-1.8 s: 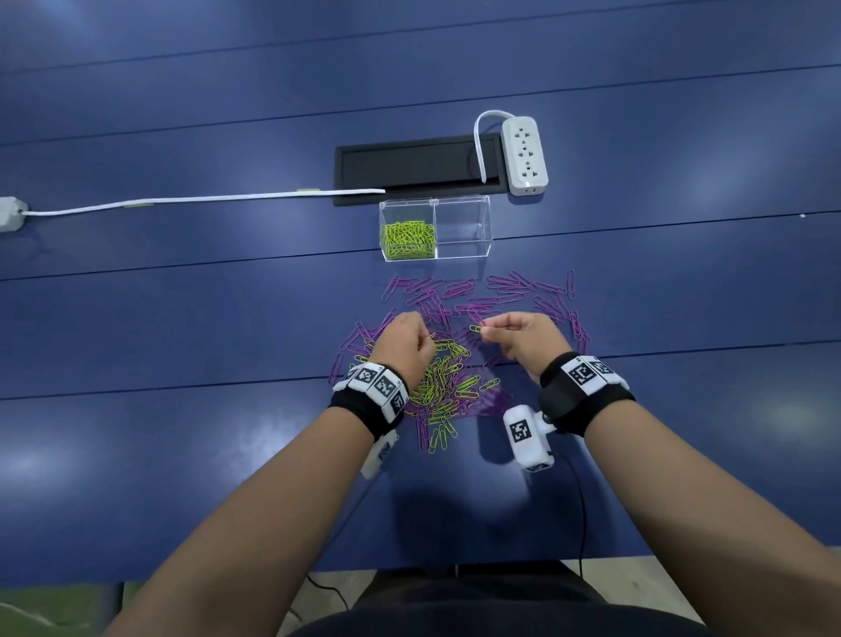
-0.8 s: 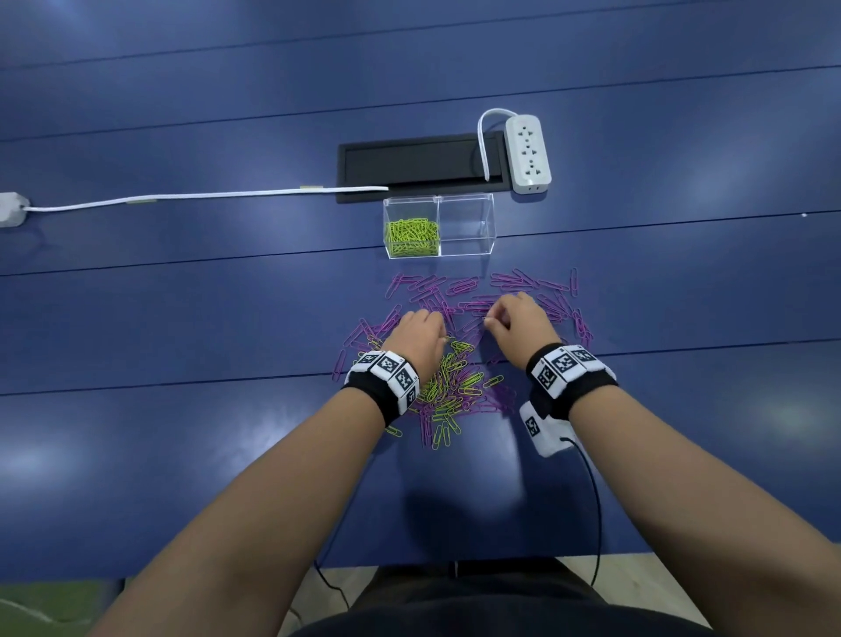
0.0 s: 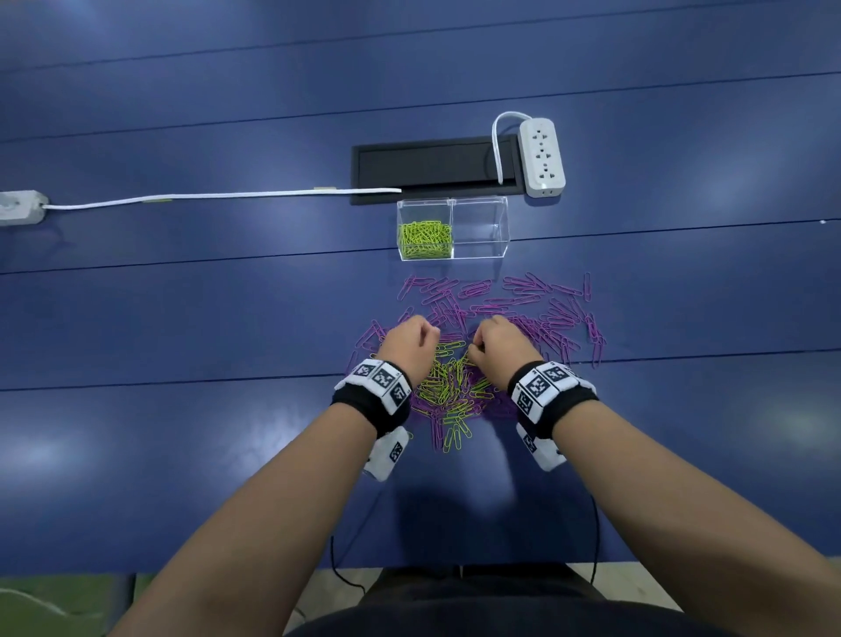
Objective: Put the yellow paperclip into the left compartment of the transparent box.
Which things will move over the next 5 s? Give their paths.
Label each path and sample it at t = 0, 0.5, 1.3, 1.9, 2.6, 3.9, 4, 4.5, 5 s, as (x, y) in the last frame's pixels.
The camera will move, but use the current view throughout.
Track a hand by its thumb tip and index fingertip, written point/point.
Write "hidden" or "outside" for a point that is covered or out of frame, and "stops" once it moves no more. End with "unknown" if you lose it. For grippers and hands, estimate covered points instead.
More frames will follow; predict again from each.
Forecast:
left hand: (432, 329)/(433, 340) (438, 344)/(437, 341) (411, 232)/(417, 234) (399, 242)/(412, 235) (416, 356)/(411, 338) (420, 338)/(424, 331) (420, 337)/(424, 329) (418, 348)/(432, 349) (433, 362)/(432, 363)
right hand: (475, 343)/(479, 342) (509, 322)/(492, 321) (458, 350)/(467, 355) (442, 219)/(441, 228) (443, 335)/(441, 334) (447, 329)/(445, 319) (446, 331)/(446, 320) (477, 334)/(474, 340) (464, 363)/(461, 360)

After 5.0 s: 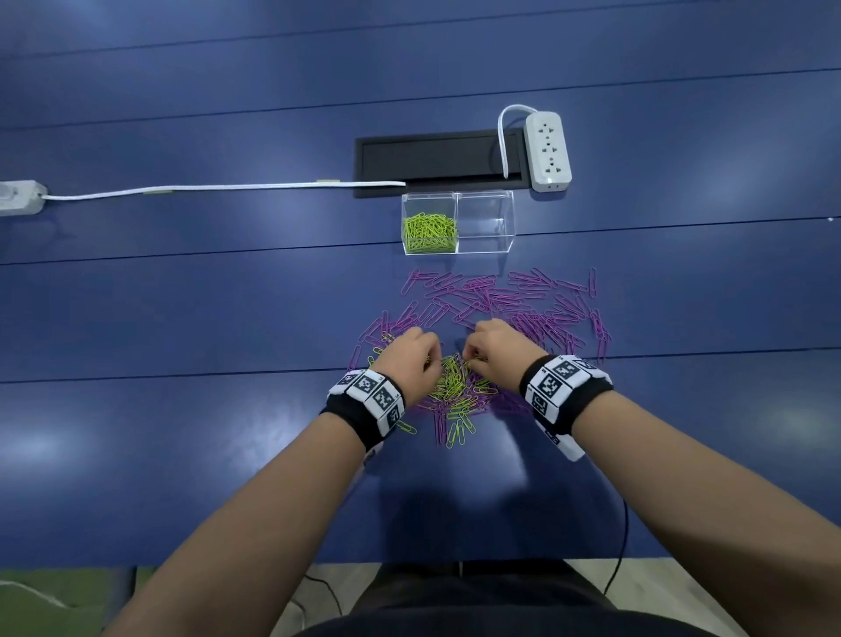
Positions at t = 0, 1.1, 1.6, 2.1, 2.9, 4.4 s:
small bunch of yellow paperclips: hidden (501, 357) (492, 368) (476, 346) hidden hidden
left hand: (437, 357)/(435, 358) (449, 367)/(445, 363) (427, 316)/(434, 315) (417, 201)/(430, 203) (422, 340)/(432, 336) (384, 347)/(403, 336)
right hand: (468, 358)/(465, 355) (509, 359)/(520, 353) (492, 385)/(491, 376) (482, 347)/(485, 347) (449, 220)/(436, 224) (439, 355)/(438, 343)

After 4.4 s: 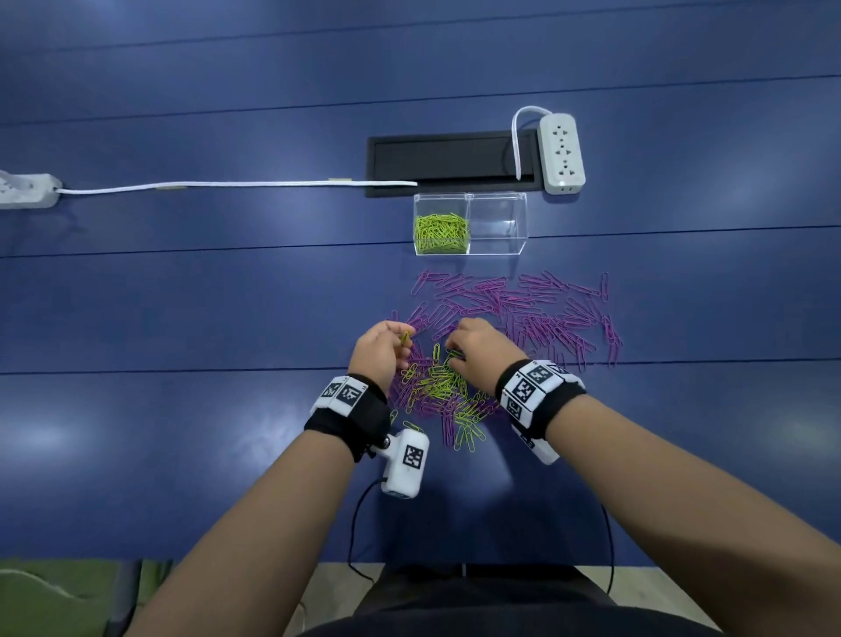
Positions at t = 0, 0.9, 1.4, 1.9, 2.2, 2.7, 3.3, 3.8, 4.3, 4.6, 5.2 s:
small bunch of yellow paperclips: (405, 340) hidden hidden hidden (411, 376) hidden hidden hidden (404, 312) (419, 233) hidden
small bunch of yellow paperclips: hidden (498, 336) (496, 345) (494, 354) (493, 359) (498, 381) (486, 365) (477, 353) (472, 315) (469, 292) (463, 247)
left hand: (394, 347)/(413, 336) (451, 352)/(437, 342) (439, 339)/(435, 346) (402, 369)/(415, 364) (412, 360)/(414, 366) (447, 379)/(445, 377) (441, 388)/(444, 370) (444, 382)/(438, 379) (419, 305)/(417, 314) (428, 230)/(424, 237) (426, 212)/(435, 205)
right hand: (448, 357)/(448, 344) (505, 332)/(481, 331) (461, 363)/(461, 345) (465, 365)/(466, 369) (496, 355)/(494, 359) (482, 359)/(484, 376) (469, 386)/(476, 389) (480, 353)/(476, 342) (458, 353)/(455, 347) (468, 354)/(462, 347) (463, 243)/(474, 259)

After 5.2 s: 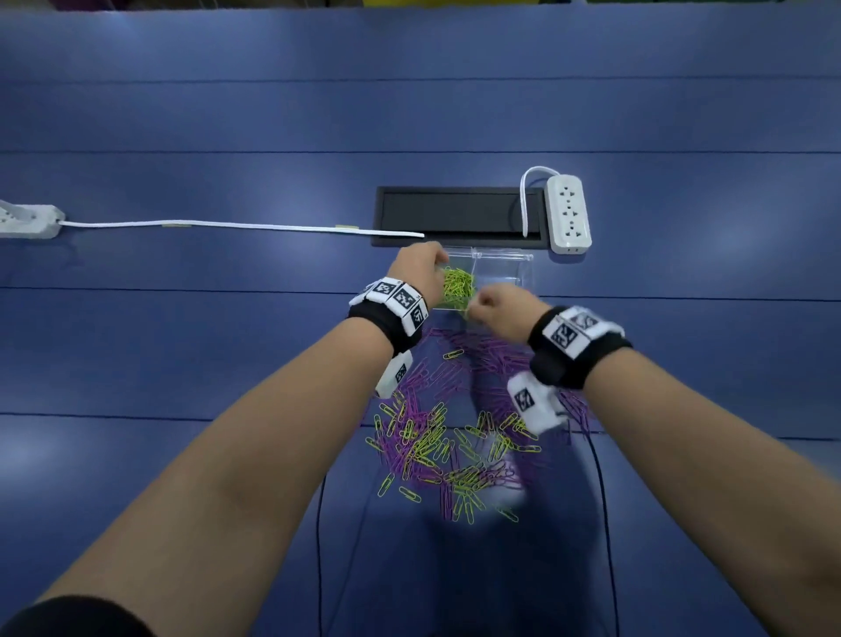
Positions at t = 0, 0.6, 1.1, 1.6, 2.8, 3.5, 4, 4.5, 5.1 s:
small bunch of yellow paperclips: (469, 309) (452, 287) hidden hidden hidden hidden hidden hidden hidden
small bunch of yellow paperclips: hidden hidden hidden hidden hidden hidden hidden (461, 391) (476, 406)
left hand: (433, 269)/(443, 262) (407, 400)/(414, 397) (394, 418)/(391, 405) (383, 422)/(386, 422) (342, 414)/(355, 407) (387, 423)/(380, 436) (346, 424)/(353, 416) (373, 458)/(364, 450) (363, 446)/(355, 443)
right hand: (470, 305)/(480, 320) (454, 290)/(442, 286) (461, 352)/(458, 355) (413, 386)/(406, 388) (443, 379)/(459, 378) (419, 384)/(422, 398) (414, 405)/(416, 407) (444, 396)/(443, 387) (467, 388)/(450, 388)

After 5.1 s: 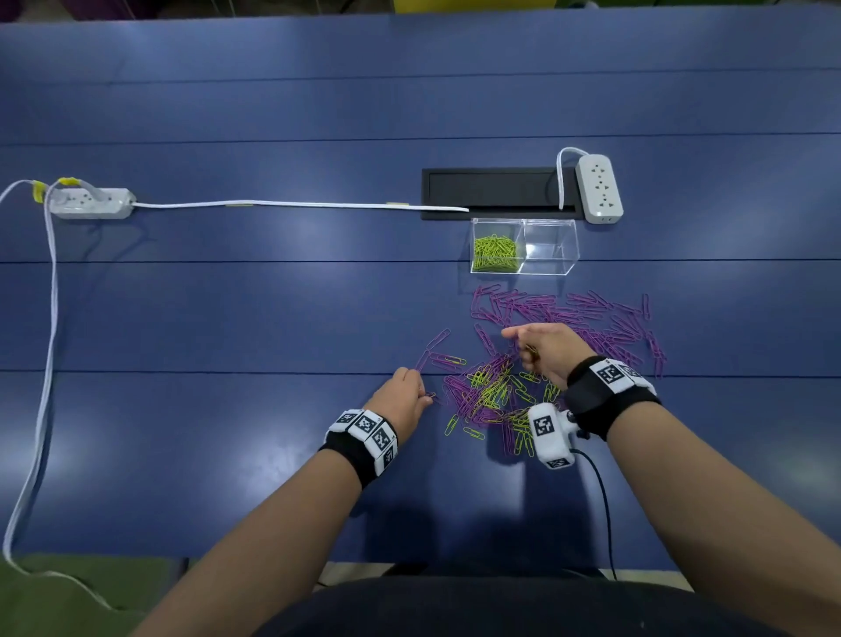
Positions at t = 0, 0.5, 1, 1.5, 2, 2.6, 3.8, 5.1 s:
yellow paperclip: (431, 395) (412, 379) (426, 373) (455, 366) hidden hidden (458, 311) hidden
small bunch of yellow paperclips: (531, 352) (510, 350) (489, 347) (489, 384) hidden hidden (525, 371) (512, 241)
left hand: (427, 393)/(419, 391) (423, 376)/(420, 383) (432, 372)/(449, 366) (455, 367)/(465, 365) (427, 371)/(446, 368) (469, 378)/(462, 376) (471, 308)/(468, 314) (489, 347)/(492, 345)
right hand: (522, 336)/(505, 338) (463, 362)/(464, 362) (499, 345)/(486, 340) (470, 355)/(473, 374) (510, 349)/(521, 366) (509, 368)/(503, 362) (504, 373)/(508, 377) (521, 239)/(509, 245)

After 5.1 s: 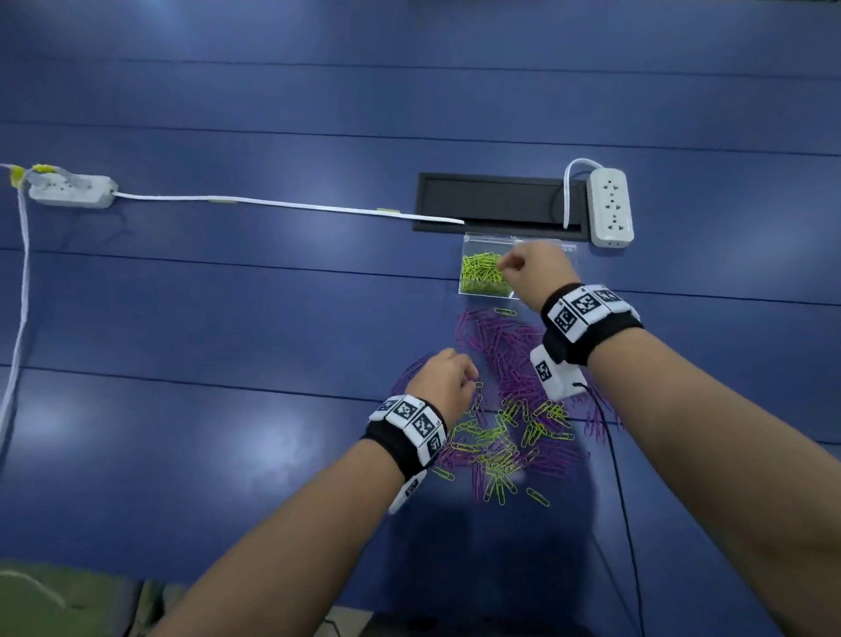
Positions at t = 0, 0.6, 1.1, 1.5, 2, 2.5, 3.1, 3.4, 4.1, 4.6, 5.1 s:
left hand: (468, 379)/(472, 378) (449, 383)/(448, 385) (428, 387)/(445, 385) (461, 404)/(449, 389) (455, 402)/(451, 390) (433, 375)/(435, 382) (456, 399)/(448, 396) (453, 397)/(446, 394) (444, 394)/(454, 400) (470, 424)/(460, 412) (464, 420)/(459, 416)
right hand: (512, 266)/(499, 270) (517, 318)/(517, 327) (549, 329)/(549, 334) (516, 316)/(531, 324) (527, 329)/(527, 330) (472, 407)/(488, 410) (492, 399)/(482, 398) (487, 398)/(485, 391) (512, 370)/(515, 386) (500, 424)/(501, 430) (501, 446)/(501, 439)

